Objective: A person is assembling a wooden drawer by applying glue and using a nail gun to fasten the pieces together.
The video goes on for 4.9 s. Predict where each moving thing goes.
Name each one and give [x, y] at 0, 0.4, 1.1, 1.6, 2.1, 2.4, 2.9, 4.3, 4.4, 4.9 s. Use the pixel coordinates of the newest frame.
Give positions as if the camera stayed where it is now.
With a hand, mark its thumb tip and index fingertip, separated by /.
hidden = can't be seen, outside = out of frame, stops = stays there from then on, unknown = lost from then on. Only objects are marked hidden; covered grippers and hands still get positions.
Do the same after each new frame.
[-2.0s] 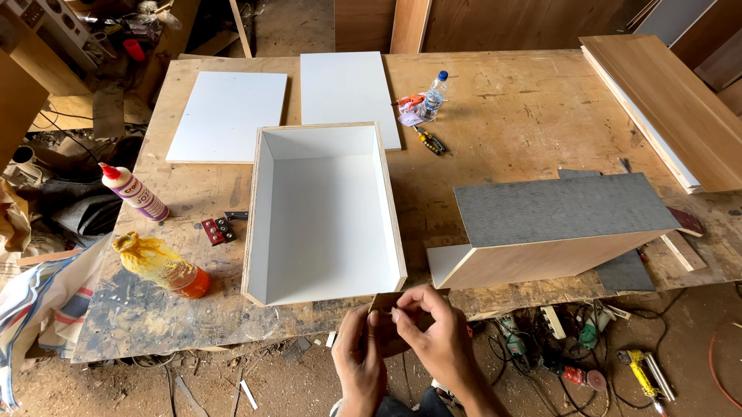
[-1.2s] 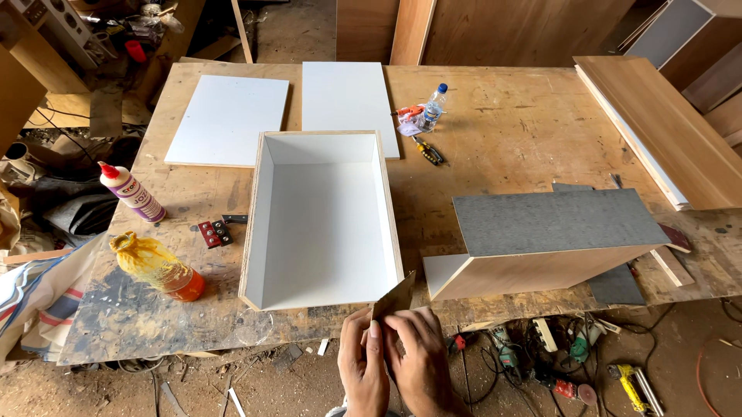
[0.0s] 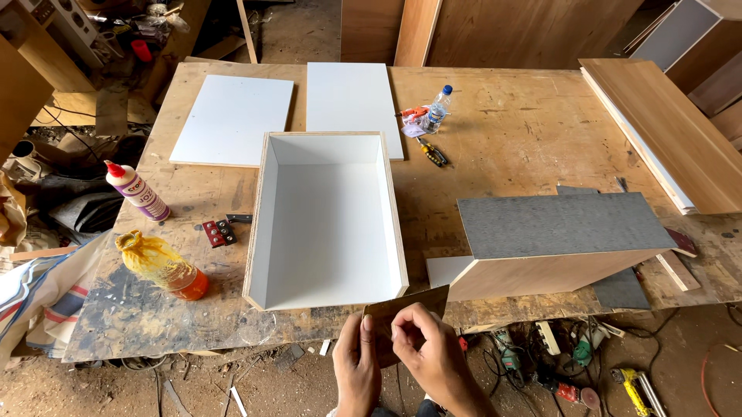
left hand: [369, 321]/[373, 344] [377, 329]/[389, 316] [364, 324]/[374, 328] [369, 329]/[378, 324] [381, 324]/[378, 303] [380, 321]/[392, 313] [392, 327]/[399, 339] [385, 333]/[392, 316] [389, 328]/[398, 321] [391, 325]/[401, 330]
right hand: [399, 333]/[397, 334] [399, 323]/[401, 309] [375, 336]/[375, 319] [384, 327]/[383, 322] [385, 327]/[390, 322] [392, 329]/[395, 328] [400, 326]/[396, 314] [402, 337]/[403, 336] [397, 334]/[403, 336] [405, 333]/[407, 333]

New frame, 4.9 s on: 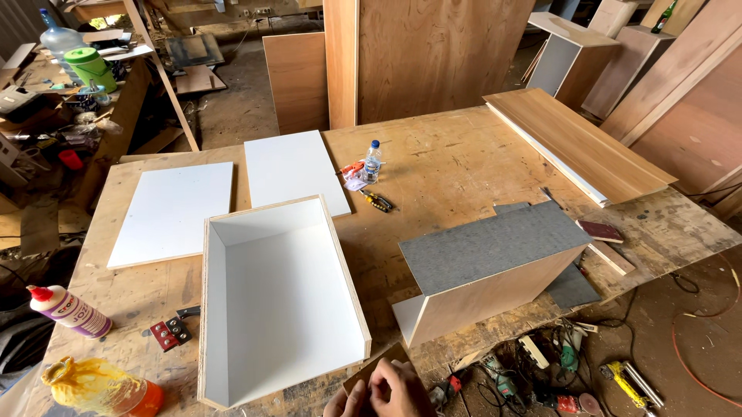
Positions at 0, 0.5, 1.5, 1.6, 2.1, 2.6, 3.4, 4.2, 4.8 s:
glue-stained rounded spreader: [377, 374] [369, 366] [374, 340] [372, 339] [370, 349] [379, 337] [365, 343] [362, 344] [375, 339]
left hand: [363, 384]/[375, 386] [342, 375]/[350, 368] [344, 388]/[367, 374] [344, 390]/[366, 374] [346, 398]/[366, 379] [336, 402]/[366, 386] [350, 397]/[367, 363] [360, 410]/[365, 374] outside/[377, 399]
right hand: [377, 389]/[379, 388] [389, 369]/[388, 369] [358, 382]/[353, 361] [356, 384]/[353, 364] [359, 377]/[358, 373] [352, 408]/[417, 307] [355, 394]/[399, 299] [365, 380]/[405, 297] [350, 388]/[405, 303]

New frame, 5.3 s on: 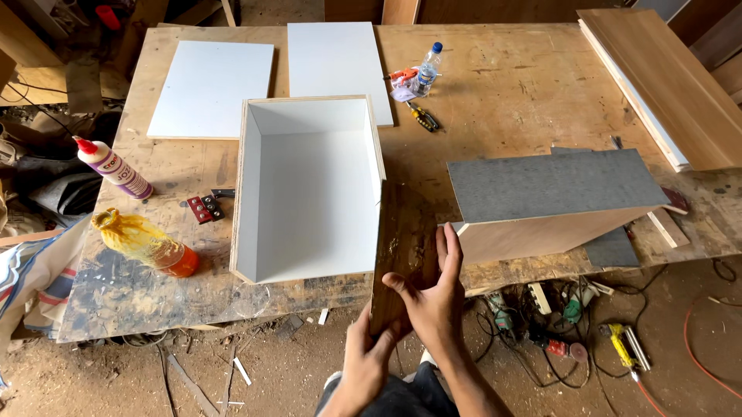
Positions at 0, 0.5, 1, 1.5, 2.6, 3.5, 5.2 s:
glue-stained rounded spreader: [407, 253] [414, 255] [413, 263] [405, 268] [401, 296] [395, 294] [372, 288]
left hand: [401, 324]/[405, 300] [402, 328]/[414, 319] [399, 342]/[415, 313] [403, 332]/[405, 314] [396, 330]/[366, 334] [386, 321]/[362, 339] [377, 334]/[365, 309]
right hand: [388, 278]/[449, 226] [382, 311]/[447, 228] [385, 307]/[437, 238] [393, 292]/[446, 235] [421, 298]/[423, 312] [414, 302]/[430, 325] [394, 310]/[406, 325]

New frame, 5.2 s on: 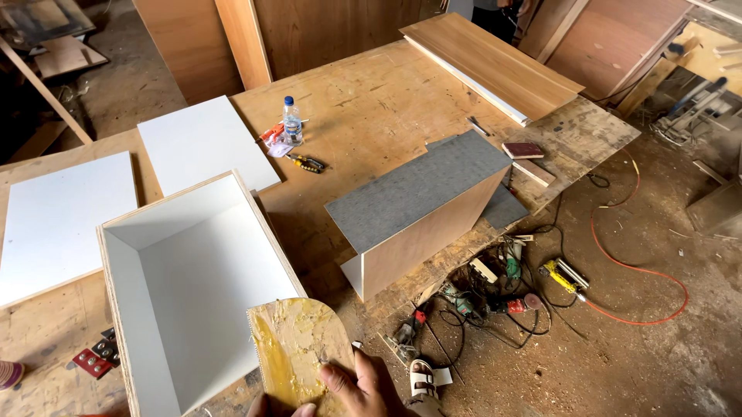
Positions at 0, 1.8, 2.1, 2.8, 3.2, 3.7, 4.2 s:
glue-stained rounded spreader: [299, 359] [317, 366] [339, 358] [342, 353] [337, 353] stops
left hand: [321, 404]/[302, 382] [273, 390]/[286, 406] [330, 395]/[315, 411] [312, 409]/[315, 397] [294, 396]/[303, 406] [288, 398]/[296, 408] [276, 411]/[297, 412]
right hand: [326, 372]/[348, 378] [335, 381]/[346, 366] [356, 359]/[364, 374] [361, 349]/[365, 363] [350, 363]/[365, 377] [349, 370]/[356, 383] [356, 367]/[371, 381]

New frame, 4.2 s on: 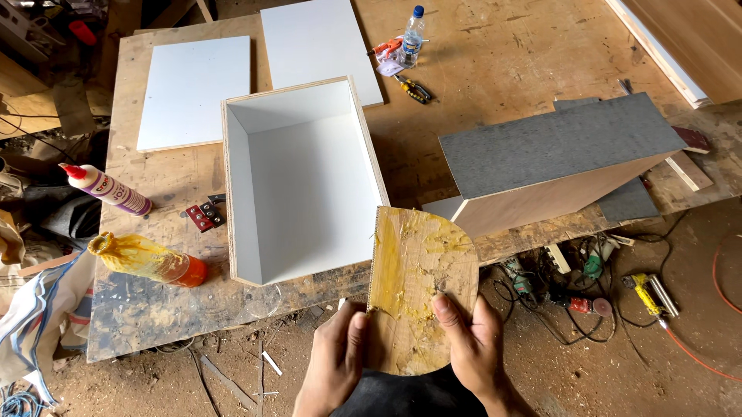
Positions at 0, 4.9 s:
glue-stained rounded spreader: [420, 290] [430, 255]
left hand: [358, 317]/[371, 324] [395, 278]/[408, 285]
right hand: [439, 307]/[449, 325] [453, 252]/[442, 234]

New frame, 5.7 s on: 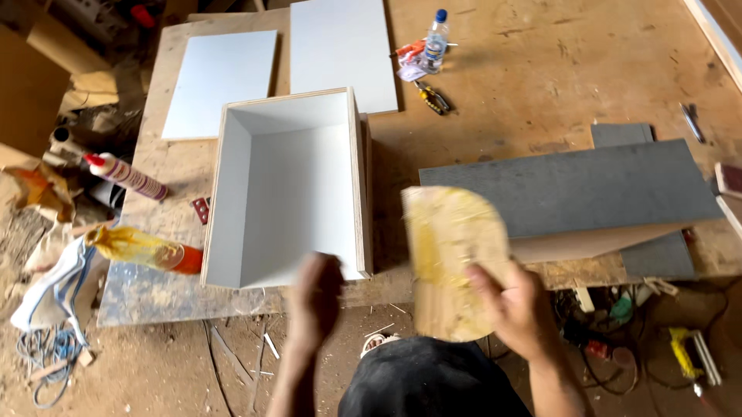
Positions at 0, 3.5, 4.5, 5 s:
left hand: [319, 278]/[341, 279] [282, 353]/[298, 336] unknown

